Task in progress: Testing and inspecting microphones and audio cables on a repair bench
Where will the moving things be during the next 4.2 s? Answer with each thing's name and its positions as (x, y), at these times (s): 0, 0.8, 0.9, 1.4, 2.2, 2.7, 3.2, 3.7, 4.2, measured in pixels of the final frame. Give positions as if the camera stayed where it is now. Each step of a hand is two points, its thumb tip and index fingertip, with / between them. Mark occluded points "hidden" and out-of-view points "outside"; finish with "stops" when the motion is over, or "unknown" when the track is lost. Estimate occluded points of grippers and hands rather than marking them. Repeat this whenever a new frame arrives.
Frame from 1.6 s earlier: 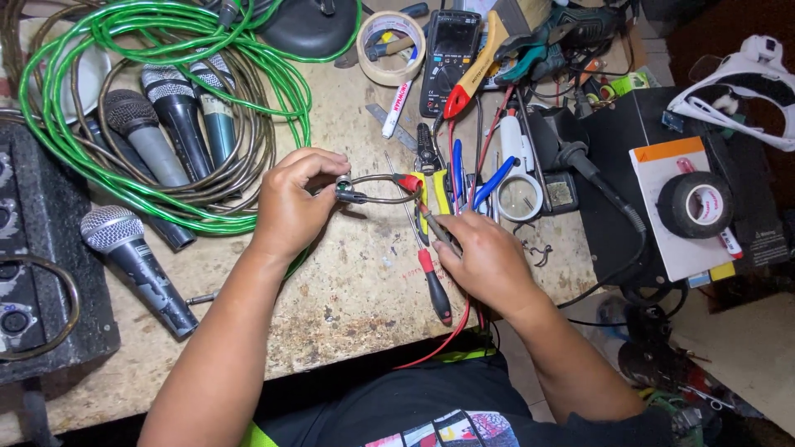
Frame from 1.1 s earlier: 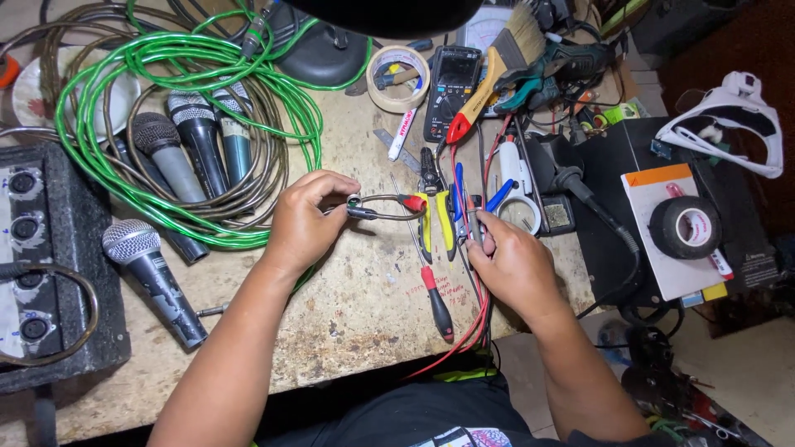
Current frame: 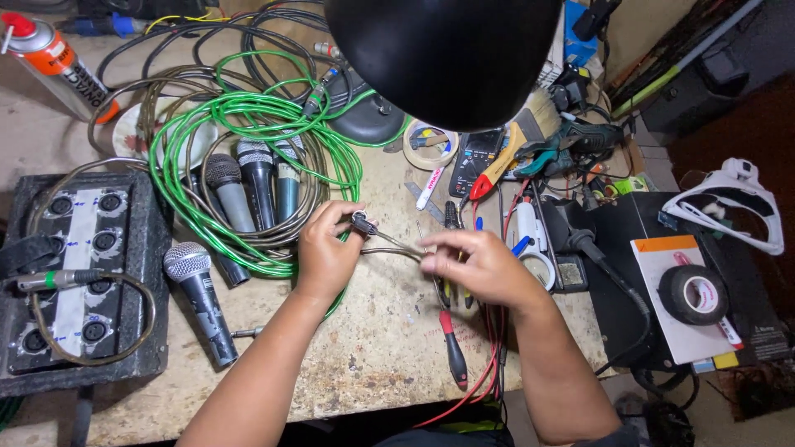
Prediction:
silver XLR connector on green cable: (356, 217) (357, 218) (360, 218) (368, 222) (370, 225) (370, 228) (371, 230) (353, 210) (356, 213)
roll of beige masking tape: (431, 142) (404, 168) (386, 198) stops
yellow-handled wire stripper: (453, 255) (453, 255) (453, 255) (453, 255) (447, 257) (446, 255) (446, 255) (449, 250) (436, 259)
left hand: (365, 227)/(364, 210) (361, 228)/(363, 210) (362, 228)/(365, 211) (365, 230)/(375, 214) (370, 231)/(380, 219) (370, 233)/(379, 221) (370, 231)/(378, 222) (358, 225)/(365, 203) (361, 224)/(369, 203)
right hand: (426, 260)/(422, 239) (412, 194)/(410, 185) (402, 219)/(397, 208) (528, 188)/(530, 179) (450, 237)/(455, 222) (499, 182)/(525, 158) (481, 237)/(483, 226) (469, 282)/(470, 261) (529, 258)/(522, 246)

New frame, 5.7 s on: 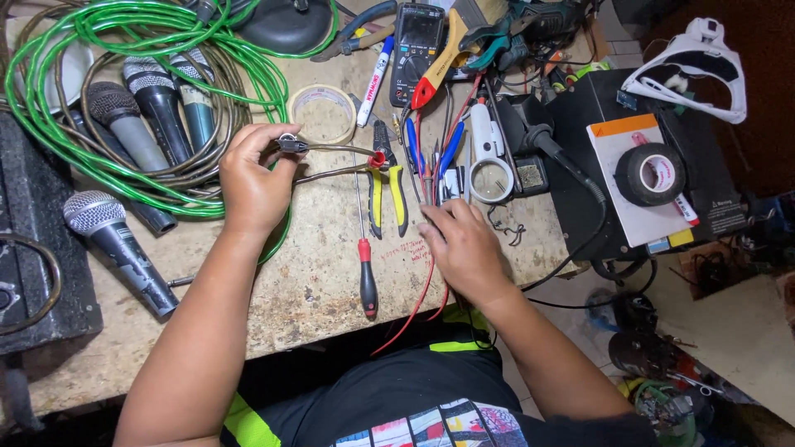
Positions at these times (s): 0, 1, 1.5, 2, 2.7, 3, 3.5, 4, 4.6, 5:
silver XLR connector on green cable: (287, 138) (296, 163) (306, 130) (298, 136) (285, 145) (291, 153) (301, 166) (304, 164) (301, 161) (291, 159)
short brown patch cable with red and black plugs: (338, 158) (348, 175) (340, 134) (343, 144) (323, 150) (321, 160) (314, 164) (328, 174) (324, 174) (322, 191)
dark metal tweezers: hidden (449, 203) hidden hidden (401, 137) (392, 152) (376, 178) (367, 171) (376, 192) (368, 192)
left hand: (301, 149)/(296, 128) (298, 174)/(312, 146) (319, 136)/(318, 115) (320, 142)/(310, 117) (300, 157)/(290, 136) (292, 166)/(286, 154) (305, 170)/(304, 152) (300, 166)/(305, 151) (304, 162)/(297, 151) (293, 165)/(289, 146)
right hand: (421, 226)/(423, 209) (439, 207)/(439, 186) unknown

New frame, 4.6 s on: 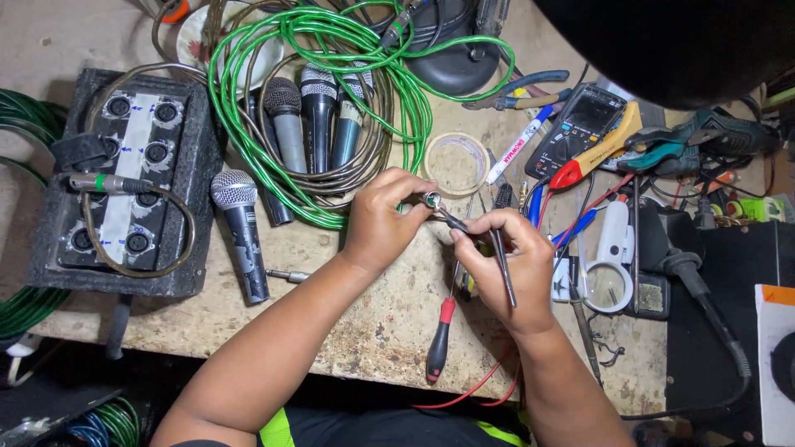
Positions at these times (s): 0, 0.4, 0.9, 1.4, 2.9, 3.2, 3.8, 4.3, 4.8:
short brown patch cable with red and black plugs: (452, 223) (440, 235) (451, 234) (447, 249) (443, 250) (440, 251) (442, 252) (446, 249) (450, 259)
dark metal tweezers: (503, 264) (502, 267) (496, 243) (498, 235) (485, 238) (476, 250) (493, 242) (503, 237) (493, 225)
left hand: (434, 201)/(434, 191) (421, 199)/(427, 182) (431, 203)/(434, 188) (429, 208)/(431, 195) (429, 217)/(429, 203) (429, 215)/(430, 202) (430, 215)/(433, 199) (434, 207)/(431, 197) (440, 208)/(436, 195)
right hand: (460, 232)/(476, 232) (472, 228)/(450, 201) (457, 221)/(464, 208) (460, 213)/(469, 216) (446, 216)/(455, 218) (435, 223)/(441, 225) (453, 215)/(462, 219) (466, 214)/(476, 221) (453, 224)/(447, 208)

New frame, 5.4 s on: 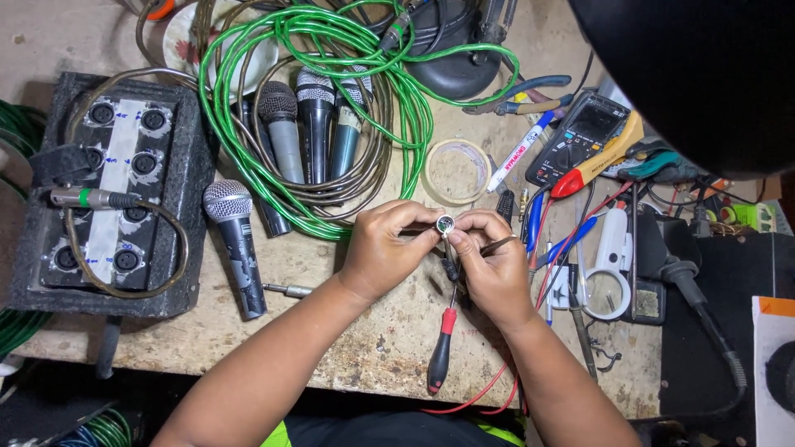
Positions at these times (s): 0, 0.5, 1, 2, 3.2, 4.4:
left hand: (441, 226)/(437, 218) (440, 231)/(436, 223) (442, 227)/(438, 223) (440, 227)/(439, 214) (445, 225)/(438, 215) (435, 221)/(433, 195)
right hand: (453, 231)/(454, 226) (451, 231)/(449, 221) (451, 231)/(451, 217) (447, 233)/(447, 220) (450, 243)/(452, 229) (450, 247)/(454, 230)

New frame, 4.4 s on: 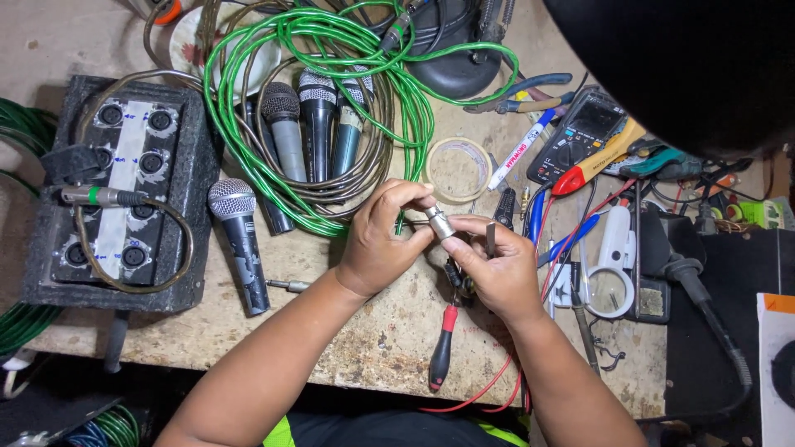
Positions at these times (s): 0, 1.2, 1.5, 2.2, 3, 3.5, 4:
silver XLR connector on green cable: (439, 222) (443, 217) (425, 205) (430, 202) (434, 229) (425, 233) hidden
short brown patch cable with red and black plugs: (456, 278) (443, 274) (449, 259) (445, 268) (419, 287) stops
dark metal tweezers: (489, 238) (470, 240) (492, 200) (471, 210) hidden hidden hidden
left hand: (434, 218)/(430, 191) (452, 215)/(458, 197) (416, 182)/(435, 182) (425, 210)/(440, 177) (431, 213)/(427, 231) (438, 227)/(440, 236) (434, 217)/(417, 237)
right hand: (449, 244)/(453, 227) (442, 235)/(444, 234) (489, 224)/(469, 207) (476, 215)/(467, 204) (454, 237)/(447, 229) (455, 244)/(446, 241) (452, 251)/(441, 234)

